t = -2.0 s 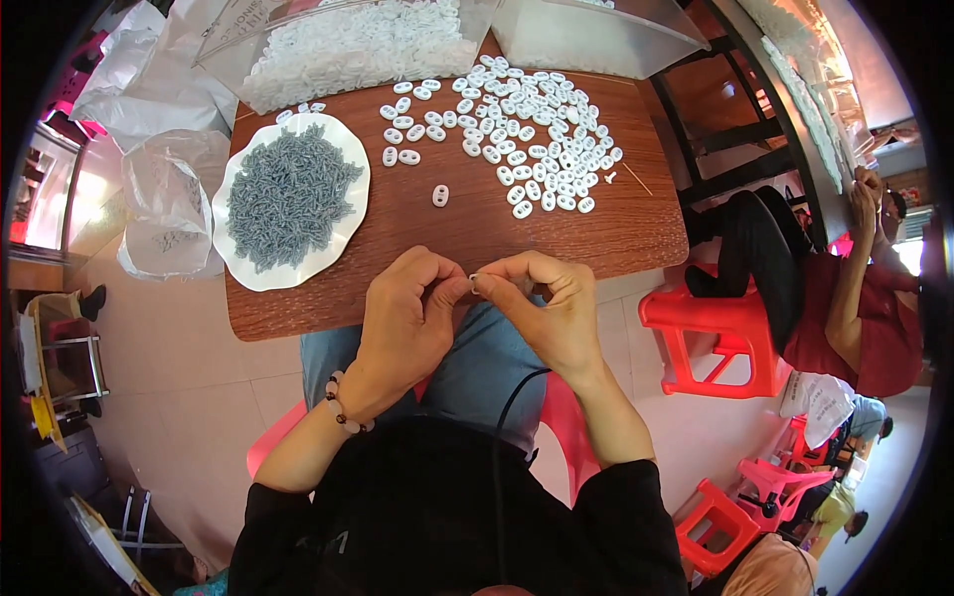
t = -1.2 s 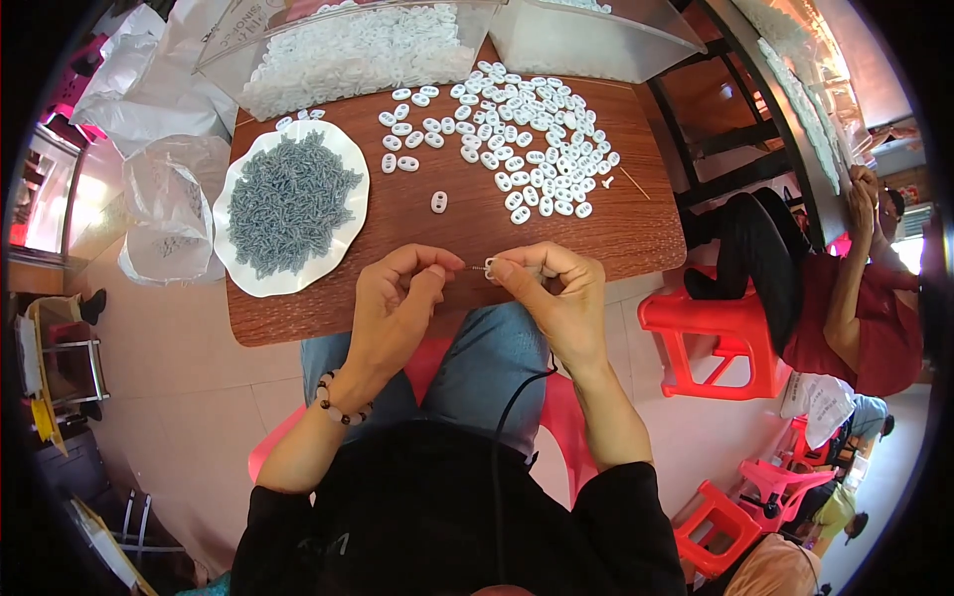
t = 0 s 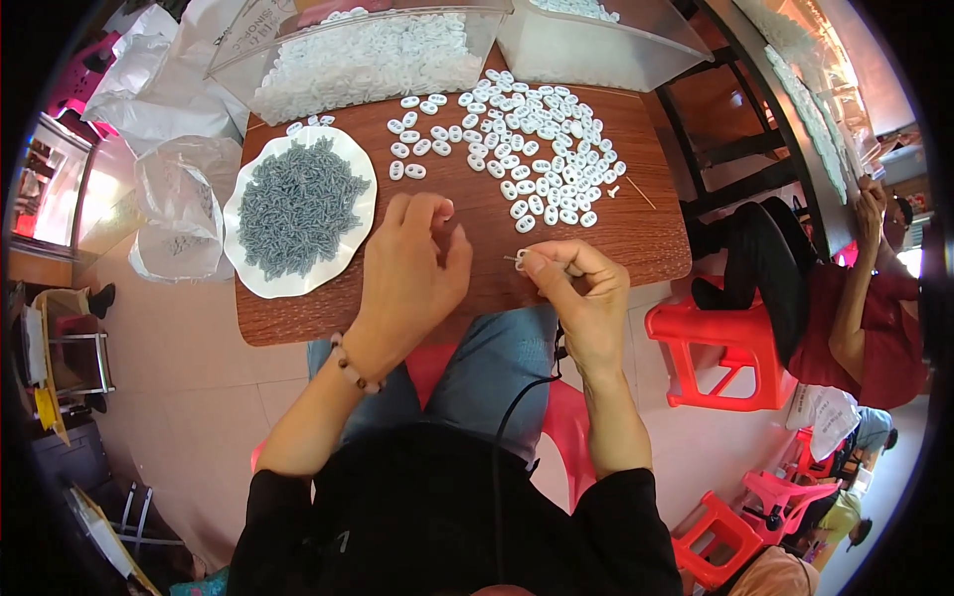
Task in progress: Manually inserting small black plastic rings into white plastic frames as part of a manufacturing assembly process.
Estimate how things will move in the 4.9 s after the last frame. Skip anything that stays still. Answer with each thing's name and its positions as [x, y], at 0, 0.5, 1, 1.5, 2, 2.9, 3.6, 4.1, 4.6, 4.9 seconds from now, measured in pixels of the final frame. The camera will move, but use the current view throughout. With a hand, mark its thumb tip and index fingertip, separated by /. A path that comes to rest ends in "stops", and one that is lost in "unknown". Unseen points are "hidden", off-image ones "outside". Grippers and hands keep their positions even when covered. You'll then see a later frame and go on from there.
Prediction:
white oval two-hole plastic frame: [446, 213] [455, 244] [454, 288] [457, 295] [462, 294] [456, 304] [467, 342] [465, 336] stops
small white plastic insert: [522, 259] [527, 260] [501, 286] [490, 299] [485, 301] [473, 305] [489, 344] [483, 342] stops
small grey spring: [510, 258] [515, 257] [489, 285] [478, 299] [475, 300] hidden hidden hidden hidden hidden
left hand: [463, 231]/[449, 216] [457, 254]/[456, 242] [443, 290]/[464, 271] [442, 296]/[462, 283] [448, 296]/[468, 281] [444, 310]/[458, 291] [458, 346]/[473, 332] [460, 338]/[474, 339] [467, 341]/[476, 345] [467, 332]/[479, 336]
right hand: [532, 261]/[526, 255] [540, 257]/[532, 253] [516, 282]/[505, 282] [504, 291]/[498, 295] [496, 298]/[496, 298] [476, 309]/[481, 305] [491, 365]/[451, 316] [493, 357]/[455, 316] [489, 357]/[455, 311] [482, 358]/[455, 307]

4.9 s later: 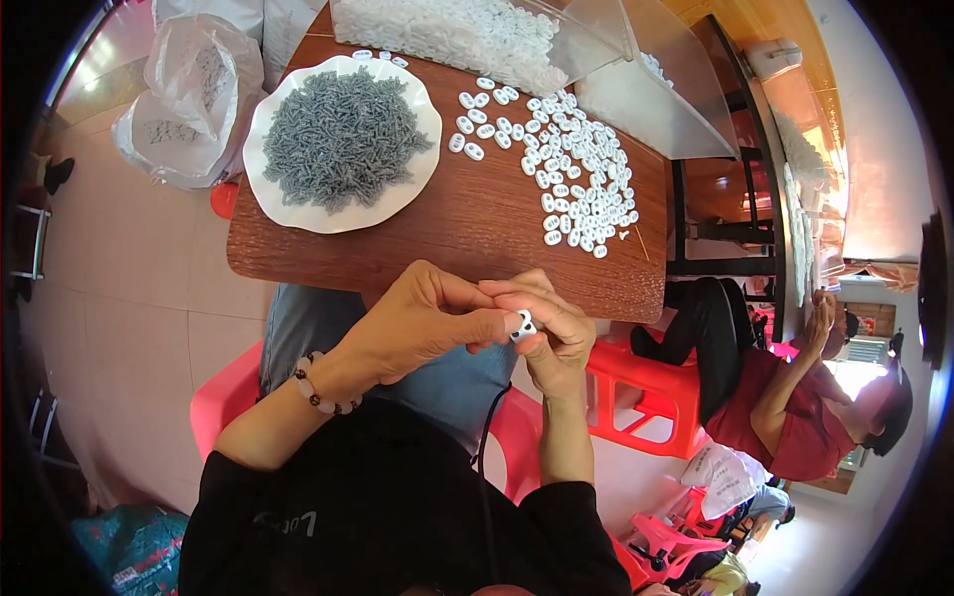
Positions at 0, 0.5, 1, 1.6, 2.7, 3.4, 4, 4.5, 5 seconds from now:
white oval two-hole plastic frame: [523, 322] [520, 325] [520, 328] [520, 309] [511, 287] [509, 283] [736, 97] hidden hidden
small white plastic insert: [523, 332] [520, 335] [520, 338] hidden [511, 297] [509, 293] hidden hidden hidden
left hand: [513, 324]/[515, 329] [507, 330]/[509, 336] [510, 336]/[509, 341] [507, 317]/[509, 326] [498, 293]/[509, 296] [500, 288]/[509, 292] [477, 270]/[485, 292] stops
right hand: [526, 351]/[497, 296] [522, 352]/[494, 301] [516, 351]/[494, 307] [515, 323]/[494, 292] [530, 290]/[490, 260] [522, 281]/[490, 266] [744, 100]/[741, 86] [591, 172]/[589, 168] [573, 150]/[569, 135]

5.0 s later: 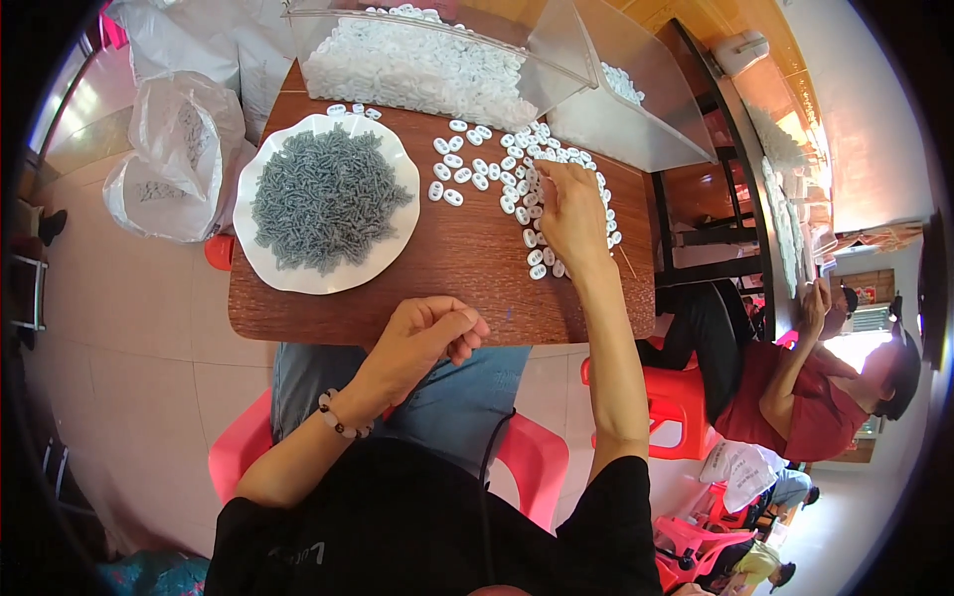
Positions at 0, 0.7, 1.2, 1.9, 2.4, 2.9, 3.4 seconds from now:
small white plastic insert: hidden hidden [511, 185] [520, 280] [501, 287] hidden hidden
left hand: [471, 315]/[482, 333] [476, 312]/[487, 335] [477, 317]/[488, 334] [338, 208]/[336, 199] [331, 181]/[328, 180] [344, 178]/[341, 183] [333, 169]/[345, 180]
right hand: [548, 181]/[543, 166] [519, 176]/[525, 170] [510, 190]/[517, 185] [523, 283]/[519, 264] [507, 284]/[499, 272] [396, 208]/[388, 201] [362, 205]/[359, 197]

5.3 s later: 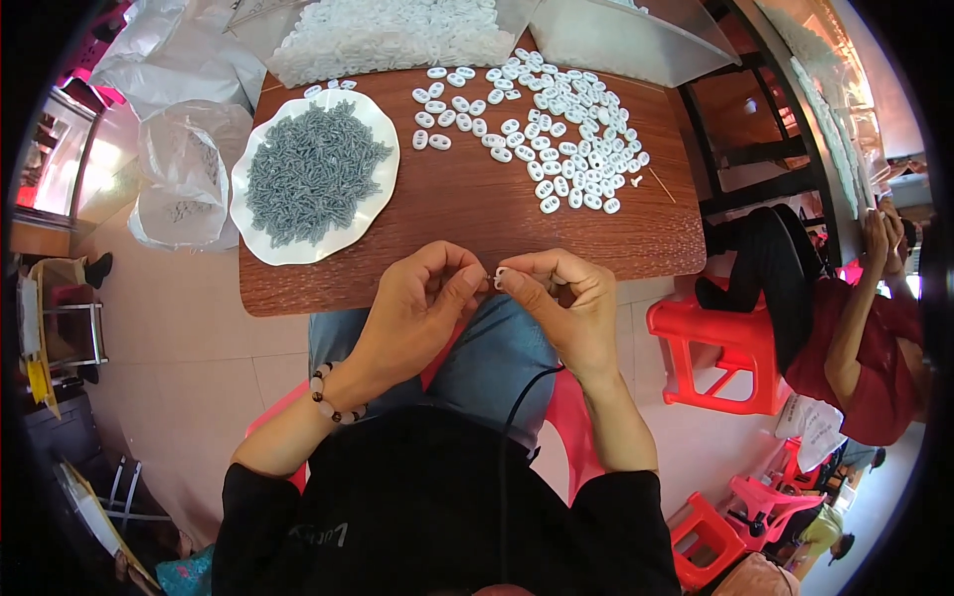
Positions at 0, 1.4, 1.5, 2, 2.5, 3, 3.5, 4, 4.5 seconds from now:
small white plastic insert: [499, 277] [492, 282] [484, 282] [482, 275] [490, 264] [541, 240] [533, 258] [520, 260] [387, 188]
left hand: [479, 273]/[481, 277] [480, 276]/[480, 284] [472, 273]/[471, 279] [461, 263]/[467, 272] [476, 263]/[488, 273] [385, 293]/[398, 296] [316, 178]/[306, 163] [311, 158]/[308, 146] [315, 146]/[316, 130]
right hand: [509, 279]/[507, 267] [501, 283]/[506, 275] [494, 284]/[497, 276] [490, 278]/[491, 272] [498, 269]/[497, 261] [551, 240]/[545, 237] [543, 257]/[537, 253] [530, 256]/[524, 253] [393, 179]/[387, 177]

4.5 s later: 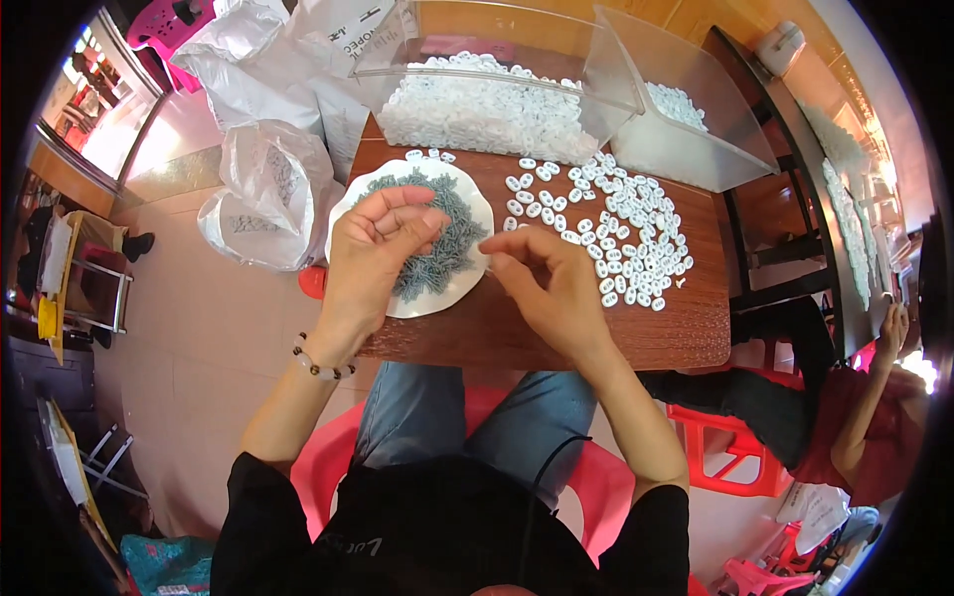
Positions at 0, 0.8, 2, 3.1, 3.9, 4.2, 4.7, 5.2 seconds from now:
small white plastic insert: [489, 267] hidden [463, 272] [456, 274] [450, 270] [456, 280] [499, 307] [527, 286]
left hand: [433, 216]/[431, 199] [409, 216]/[408, 200] [453, 263]/[446, 259] [450, 265]/[451, 266] [428, 251]/[430, 247] [444, 254]/[446, 274] [482, 288]/[481, 294] [480, 301]/[481, 303]
right hand: [496, 261]/[489, 256] [452, 238]/[454, 237] [466, 257]/[463, 253] [458, 261]/[457, 251] [446, 255]/[448, 256] [462, 260]/[466, 254] [497, 293]/[500, 293] [527, 275]/[533, 275]

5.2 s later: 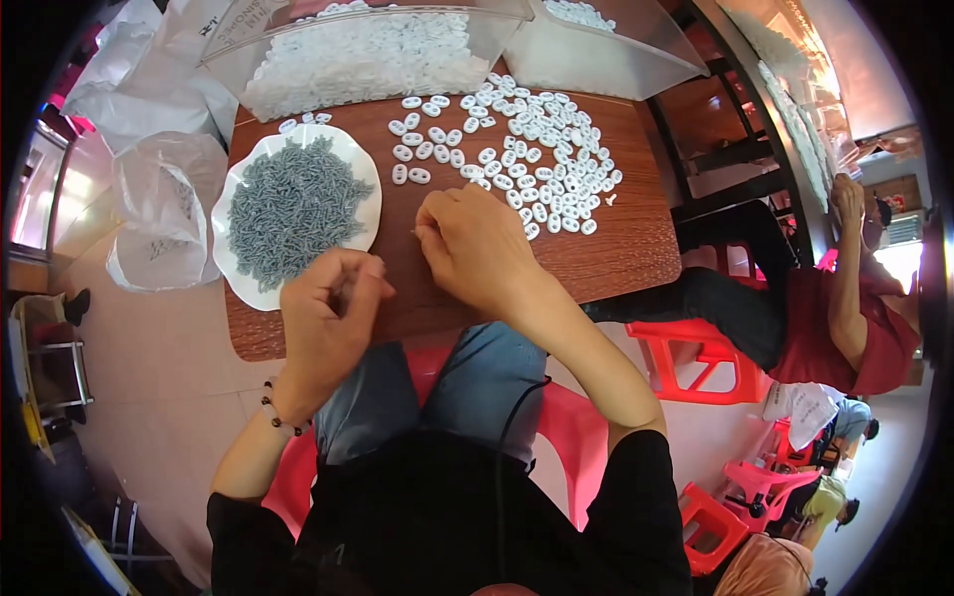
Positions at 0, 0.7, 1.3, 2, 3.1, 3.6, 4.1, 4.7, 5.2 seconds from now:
small white plastic insert: [423, 240] [458, 202] [567, 259] [653, 312] hidden [631, 323] [579, 334] [512, 317] [512, 317]
left hand: [375, 270]/[377, 272] [406, 298]/[413, 304] [445, 314]/[458, 323] [404, 302]/[409, 318] [402, 305]/[405, 323] [420, 329]/[419, 341] [475, 333]/[477, 340] [497, 316]/[499, 319] [496, 316]/[497, 322]
right hand: [425, 227]/[432, 226] [468, 198]/[461, 192] [484, 326]/[486, 316] [663, 306]/[652, 299] [574, 347]/[575, 340] [632, 332]/[630, 326] [587, 335]/[582, 325] [524, 313]/[517, 320] [521, 313]/[514, 319]

